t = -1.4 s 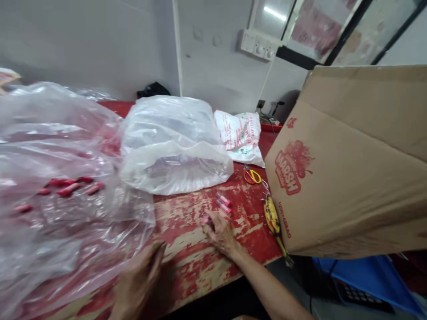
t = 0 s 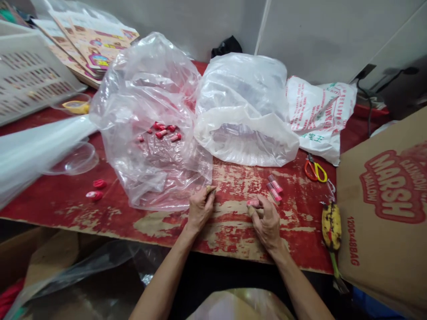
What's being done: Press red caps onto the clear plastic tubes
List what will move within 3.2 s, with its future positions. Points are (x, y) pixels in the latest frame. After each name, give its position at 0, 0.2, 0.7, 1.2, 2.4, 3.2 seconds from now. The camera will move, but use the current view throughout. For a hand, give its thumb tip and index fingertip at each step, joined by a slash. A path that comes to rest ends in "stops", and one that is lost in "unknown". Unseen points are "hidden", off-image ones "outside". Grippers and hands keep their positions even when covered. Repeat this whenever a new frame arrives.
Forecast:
right hand: (252, 207)/(252, 195) (250, 207)/(251, 193) (260, 207)/(262, 194) (251, 212)/(250, 198) (253, 214)/(253, 201) (255, 214)/(255, 199)

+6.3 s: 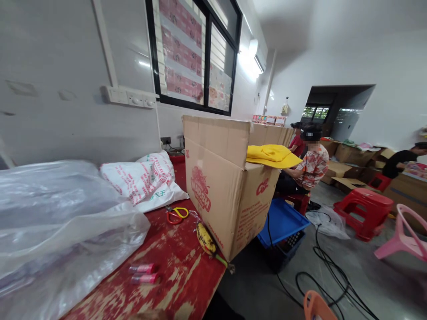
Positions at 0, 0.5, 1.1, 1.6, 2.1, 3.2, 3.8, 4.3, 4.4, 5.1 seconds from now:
clear tube with red cap: (144, 279) (144, 279) (144, 279) (144, 279) (144, 279) hidden outside outside outside outside

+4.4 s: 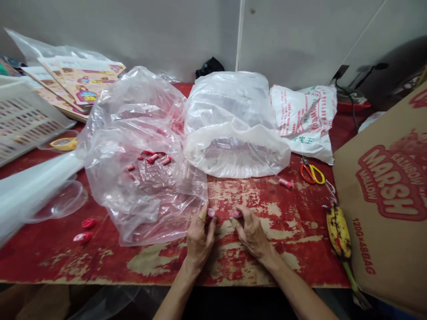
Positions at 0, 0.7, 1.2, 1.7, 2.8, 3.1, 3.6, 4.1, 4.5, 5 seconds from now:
clear tube with red cap: (236, 214) (225, 214) (222, 217) (222, 217) (222, 217) (222, 217) (235, 225) (250, 229) (252, 226) (244, 222)
clear tube with red cap: (284, 182) (284, 182) (269, 196) (253, 210) (240, 206) (236, 201) (266, 186) stops
left hand: (213, 219)/(208, 203) (207, 222)/(200, 208) (214, 220)/(211, 205) (205, 218)/(205, 206) (200, 222)/(198, 208) (198, 221)/(197, 208) (196, 222)/(199, 211) (196, 222)/(199, 210) (197, 221)/(198, 210) (192, 225)/(194, 213)
right hand: (236, 218)/(232, 207) (223, 222)/(221, 201) (272, 187)/(272, 179) (256, 212)/(251, 198) (235, 209)/(234, 194) (234, 205)/(231, 196) (235, 226)/(230, 208) (251, 232)/(245, 222) (250, 231)/(248, 218) (242, 227)/(239, 212)

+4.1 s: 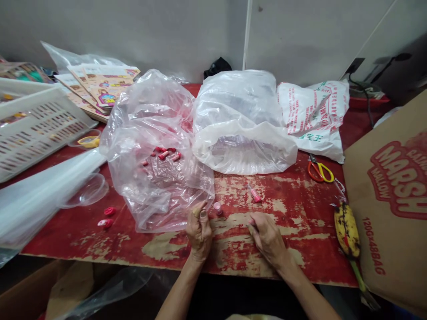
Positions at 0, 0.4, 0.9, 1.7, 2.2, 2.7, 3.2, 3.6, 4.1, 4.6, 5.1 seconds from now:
clear tube with red cap: (218, 209) (218, 209) (218, 209) (218, 209) (215, 212) (213, 214) (220, 216) (222, 211) (215, 220) stops
clear tube with red cap: (253, 222) (255, 219) (248, 215) hidden hidden (235, 213) (231, 215) (227, 216) (223, 217) stops
clear tube with red cap: (254, 194) (254, 194) (254, 194) (254, 194) (254, 194) (254, 194) (254, 194) (250, 201) (245, 212) (242, 215) (240, 215)
left hand: (202, 213)/(205, 203) (203, 212)/(204, 202) (199, 216)/(200, 205) (218, 227)/(220, 220) (222, 225)/(219, 215) (215, 215)/(209, 204) (222, 216)/(218, 204) (222, 215)/(221, 204) (208, 214)/(209, 205) (204, 215)/(207, 206) (204, 215)/(207, 205)
right hand: (254, 226)/(248, 215) (253, 224)/(251, 211) (246, 220)/(243, 205) (223, 213)/(214, 197) (241, 213)/(236, 199) (236, 218)/(232, 199) (229, 225)/(223, 207) (267, 182)/(263, 174) (243, 216)/(240, 206) (240, 219)/(236, 207) (239, 219)/(235, 207)

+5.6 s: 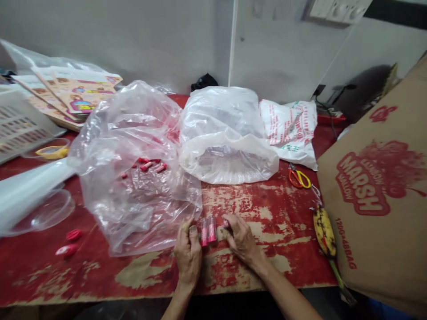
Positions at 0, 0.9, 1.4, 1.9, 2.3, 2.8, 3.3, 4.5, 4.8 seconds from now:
clear tube with red cap: (204, 232) (204, 232) (204, 232) (209, 231) (200, 227) (198, 233) (193, 239) hidden hidden
clear tube with red cap: (211, 229) (211, 229) (211, 229) (216, 227) (213, 224) (204, 233) (200, 242) hidden hidden
clear tube with red cap: (226, 226) (225, 227) (228, 229) (221, 228) (215, 231) (210, 237) (206, 243) hidden hidden
left hand: (194, 227)/(194, 218) (194, 225)/(193, 216) (194, 230)/(195, 220) (205, 225)/(202, 218) (210, 224)/(205, 215) (208, 237)/(205, 227) (203, 242)/(201, 231) outside outside
right hand: (229, 229)/(223, 216) (228, 232)/(224, 217) (227, 231)/(226, 212) (215, 230)/(216, 210) (214, 236)/(212, 213) (207, 244)/(207, 231) (219, 229)/(218, 210) (214, 237)/(213, 225) unknown

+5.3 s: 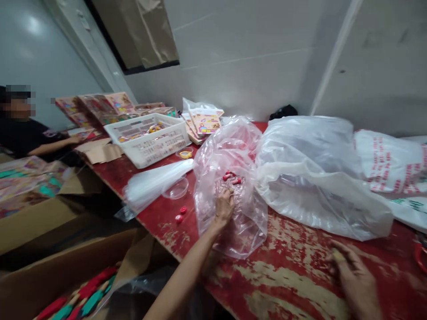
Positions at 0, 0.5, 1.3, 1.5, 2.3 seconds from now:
red cap with pink tip: hidden hidden (236, 216) (232, 216) (257, 231)
left hand: (232, 197)/(237, 195) (244, 174)/(243, 175) (233, 218)/(230, 215) (232, 218)/(230, 216) (253, 234)/(248, 223)
right hand: (332, 250)/(328, 243) (322, 249)/(312, 243) (291, 189)/(287, 185) (288, 185)/(286, 185) (295, 245)/(300, 239)

